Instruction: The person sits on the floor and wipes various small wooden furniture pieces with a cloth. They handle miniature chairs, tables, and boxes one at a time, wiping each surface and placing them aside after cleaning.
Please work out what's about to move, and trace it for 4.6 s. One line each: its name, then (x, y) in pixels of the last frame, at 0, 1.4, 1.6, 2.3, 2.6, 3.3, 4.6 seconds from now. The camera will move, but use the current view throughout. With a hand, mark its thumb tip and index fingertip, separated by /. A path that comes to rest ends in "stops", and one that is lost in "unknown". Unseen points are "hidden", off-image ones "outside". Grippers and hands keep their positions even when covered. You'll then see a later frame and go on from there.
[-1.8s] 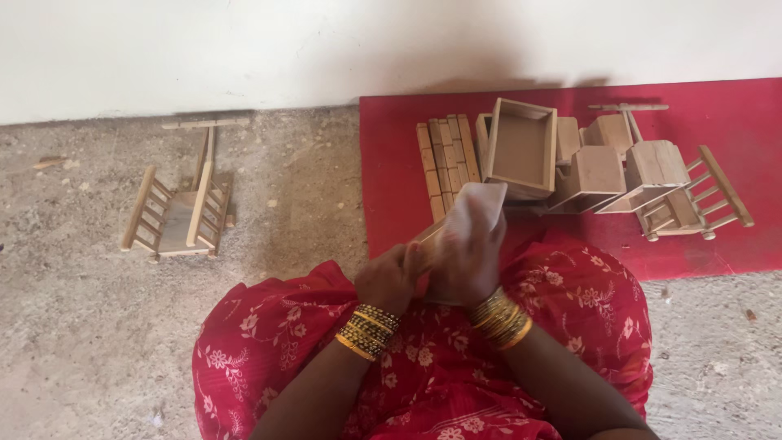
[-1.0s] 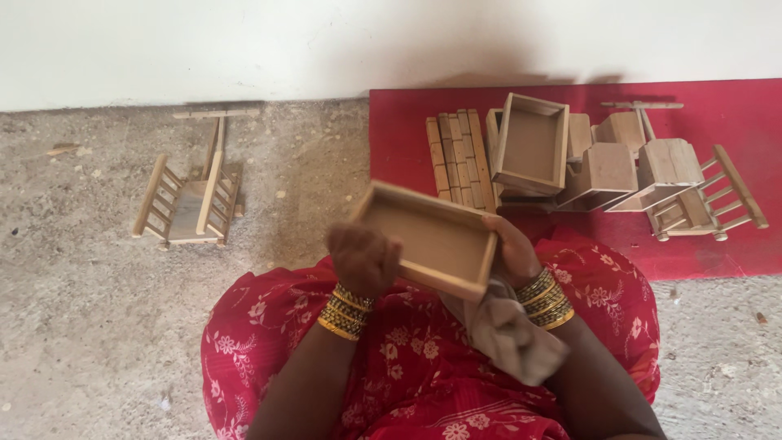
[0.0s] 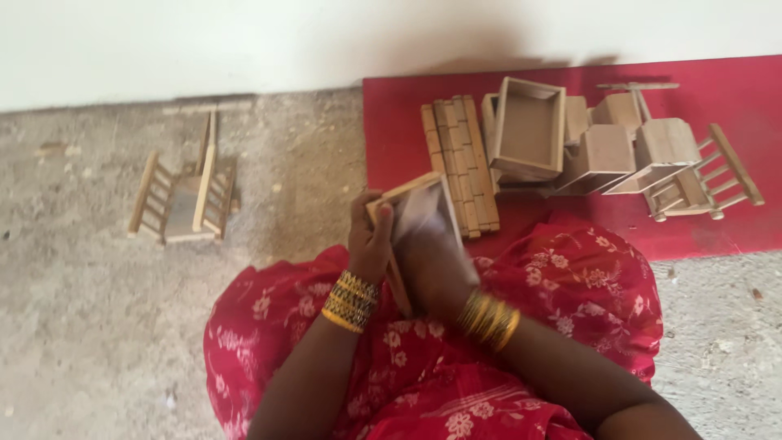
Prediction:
shallow wooden tray: (418, 242) (407, 241) (390, 222) (533, 123) (540, 121) stops
miniature wooden cart with railings: (186, 202) (186, 202) (186, 202) (186, 202) (186, 202) (186, 202) (376, 182)
pale grey wiping cloth: (425, 218) (426, 247) (434, 266) (511, 194) (479, 192) (486, 220) (461, 198)
left hand: (386, 209)/(382, 197) (372, 208)/(368, 203) (322, 203)/(325, 202) (360, 203)/(363, 201) (369, 208)/(370, 205) (372, 210)/(372, 203) (351, 191)/(354, 199)
right hand: (410, 245)/(408, 227) (435, 261)/(428, 258) (437, 277)/(433, 244) (505, 167)/(523, 153) (482, 196)/(478, 163) (482, 195)/(490, 188) (471, 195)/(467, 185)

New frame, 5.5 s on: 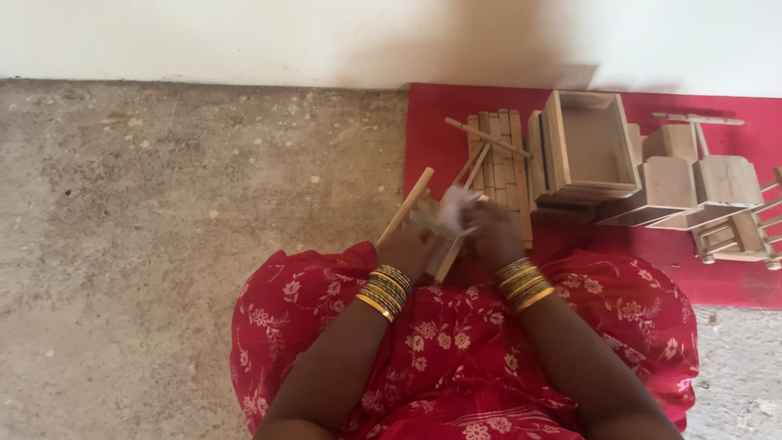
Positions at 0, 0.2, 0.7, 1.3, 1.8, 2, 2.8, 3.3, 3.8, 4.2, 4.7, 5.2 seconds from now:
miniature wooden cart with railings: (430, 230) (435, 226) (440, 229) (446, 226) (456, 220) (447, 232) (451, 228) (450, 225) (431, 228) (432, 221) (429, 224) (410, 194)
pale grey wiping cloth: (452, 211) (419, 260) (460, 182) (424, 236) (405, 226) (445, 160) (450, 209) (453, 236) (490, 203) (442, 262) (509, 227) (503, 203)
left hand: (439, 237)/(426, 239) (405, 234)/(391, 222) (402, 230)/(403, 214) (408, 239)/(411, 215) (425, 245)/(419, 220) (416, 249)/(423, 216) (409, 244)/(422, 217) (413, 247)/(424, 218) (397, 236)/(388, 216) (433, 239)/(409, 205) (465, 266)/(454, 238) (361, 197)/(393, 192)
right hand: (465, 225)/(464, 214) (424, 276)/(411, 262) (469, 204)/(465, 196) (424, 234)/(429, 226) (423, 227)/(420, 225) (441, 173)/(441, 171) (427, 219)/(434, 210) (425, 261)/(438, 253) (496, 212)/(498, 194) (443, 285)/(450, 266) (518, 232)/(517, 223) (504, 215)/(512, 194)

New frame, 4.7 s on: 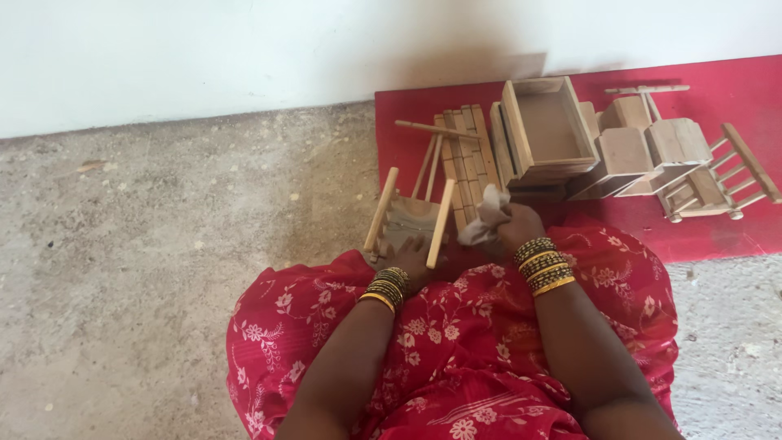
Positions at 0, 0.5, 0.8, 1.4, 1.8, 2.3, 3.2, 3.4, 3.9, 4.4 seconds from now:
miniature wooden cart with railings: (409, 224) (385, 197) (395, 205) (393, 200) (371, 195) (374, 196) (383, 197) (386, 202) (400, 202) (401, 209)
pale grey wiping cloth: (486, 215) (475, 193) (428, 208) (403, 238) (451, 235) (480, 219) (445, 225) (453, 188) (481, 188) (451, 201)
left hand: (450, 259)/(437, 234) (339, 206)/(369, 197) (345, 214)/(377, 202) (333, 213)/(365, 201) (306, 210)/(330, 192) (366, 207)/(376, 214) (355, 216)/(358, 202) (355, 217)/(369, 206) (376, 211)/(393, 216) (409, 228)/(413, 229)
right hand: (495, 219)/(494, 211) (478, 204)/(482, 183) (431, 230)/(427, 220) (408, 252)/(406, 244) (452, 250)/(457, 249) (493, 212)/(485, 204) (450, 233)/(448, 222) (465, 207)/(462, 194) (472, 205)/(481, 197) (439, 228)/(452, 208)

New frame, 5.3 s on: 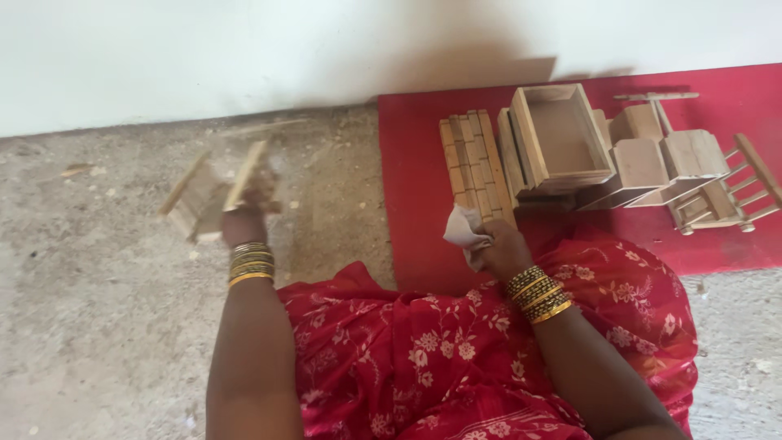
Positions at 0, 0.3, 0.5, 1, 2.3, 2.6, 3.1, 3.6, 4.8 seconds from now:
shallow wooden tray: (562, 134) (562, 134) (561, 133) (544, 140) (389, 228) (397, 226) (407, 231) (418, 251) (448, 258)
miniature wooden cart with railings: (220, 196) (188, 220) (189, 220) (200, 224) stops
pale grey wiping cloth: (466, 231) (519, 178) (555, 155) (550, 164) (419, 191) (430, 231) (432, 180) (414, 165) (484, 221)
left hand: (249, 178)/(245, 198) (210, 208)/(206, 220) (209, 214)/(201, 236) (265, 202)/(274, 191) (369, 207)/(381, 232) (351, 203)/(369, 219) (387, 215)/(408, 222) (390, 224)/(426, 235) (434, 248)/(427, 267)
right hand: (476, 248)/(476, 229) (525, 190)/(527, 183) (542, 170)/(560, 161) (534, 178)/(545, 169) (400, 209)/(405, 205) (422, 225)/(413, 224) (416, 205)/(415, 191) (416, 204)/(419, 176) (484, 209)/(482, 205)

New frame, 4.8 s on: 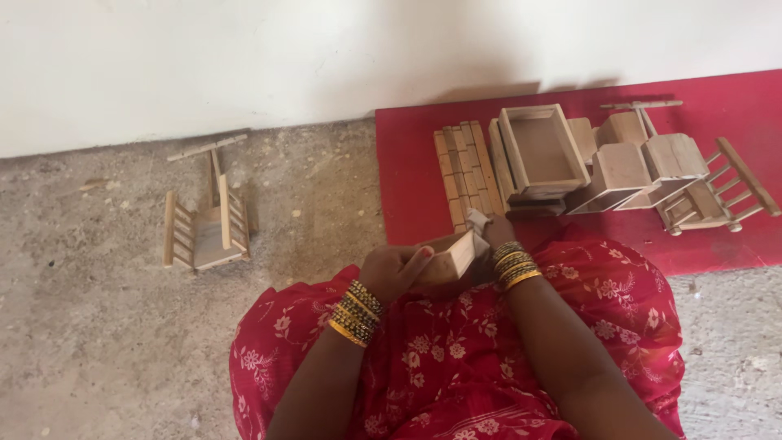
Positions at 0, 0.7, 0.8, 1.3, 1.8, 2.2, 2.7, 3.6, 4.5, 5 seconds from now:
shallow wooden tray: (442, 260) (391, 243) (392, 242) (415, 247) (344, 211) (250, 188) (241, 193) (266, 190) stops
shallow wooden tray: (542, 150) (542, 150) (542, 150) (542, 150) (542, 150) (542, 150) (542, 150) (542, 153) (416, 231) (421, 229)
pale grey wiping cloth: (478, 226) (496, 217) (500, 205) (477, 233) (432, 218) (446, 238) (447, 240) (524, 178) (450, 210) (468, 197)
left hand: (426, 249)/(421, 268) (368, 227)/(362, 215) (373, 226)/(364, 214) (405, 242)/(398, 226) (314, 206)/(322, 206) (265, 209)/(269, 210) (283, 235)/(274, 241) (307, 204)/(313, 199) (386, 204)/(386, 218) (379, 202)/(382, 223)
right hand: (477, 214)/(476, 211) (518, 186)/(511, 182) (528, 182)/(523, 177) (440, 227)/(434, 224) (434, 232)/(440, 228) (451, 234)/(451, 233) (451, 237)/(451, 235) (506, 188)/(525, 168) (442, 215)/(435, 199) (464, 201)/(465, 198)

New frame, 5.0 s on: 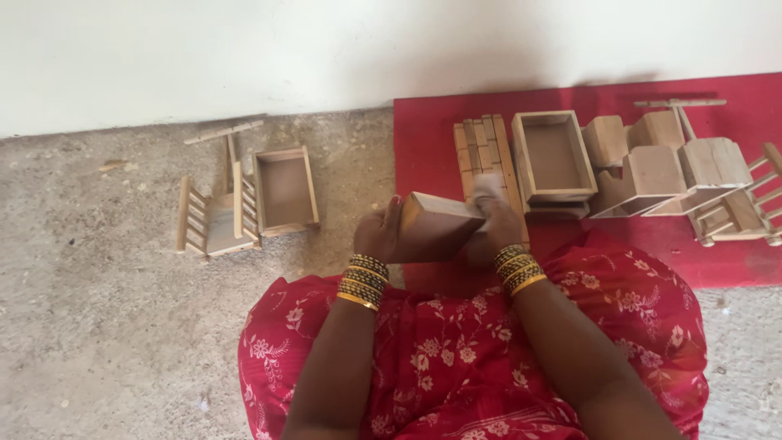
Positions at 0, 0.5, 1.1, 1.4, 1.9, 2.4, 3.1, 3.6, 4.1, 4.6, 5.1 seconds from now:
shallow wooden tray: (435, 227) (423, 224) (428, 227) (409, 214) (286, 175) (279, 184) stops
shallow wooden tray: (553, 156) (553, 156) (553, 156) (553, 156) (553, 156) (553, 156) (553, 156) (522, 164) (439, 237) (454, 229) (448, 217)
pale grey wiping cloth: (486, 196) (410, 225) (405, 244) (477, 217) (412, 246) (414, 256) (541, 171) (537, 183) (496, 228) (397, 236) (406, 238)
left hand: (393, 198)/(396, 218) (383, 210)/(405, 215) (364, 224)/(393, 215) (342, 211)/(364, 201) (330, 188)/(324, 187) (302, 221)/(295, 214) (348, 213)/(334, 199) (387, 224)/(375, 208) (377, 195)/(397, 210) (383, 210)/(417, 210) (390, 214)/(414, 218)
right hand: (481, 200)/(483, 196) (404, 227)/(408, 207) (398, 249)/(405, 226) (473, 207)/(486, 201) (411, 284)/(415, 250) (431, 277)/(428, 266) (523, 183)/(544, 184) (506, 185)/(518, 188) (482, 215)/(497, 198) (415, 249)/(410, 226) (409, 255)/(412, 233)

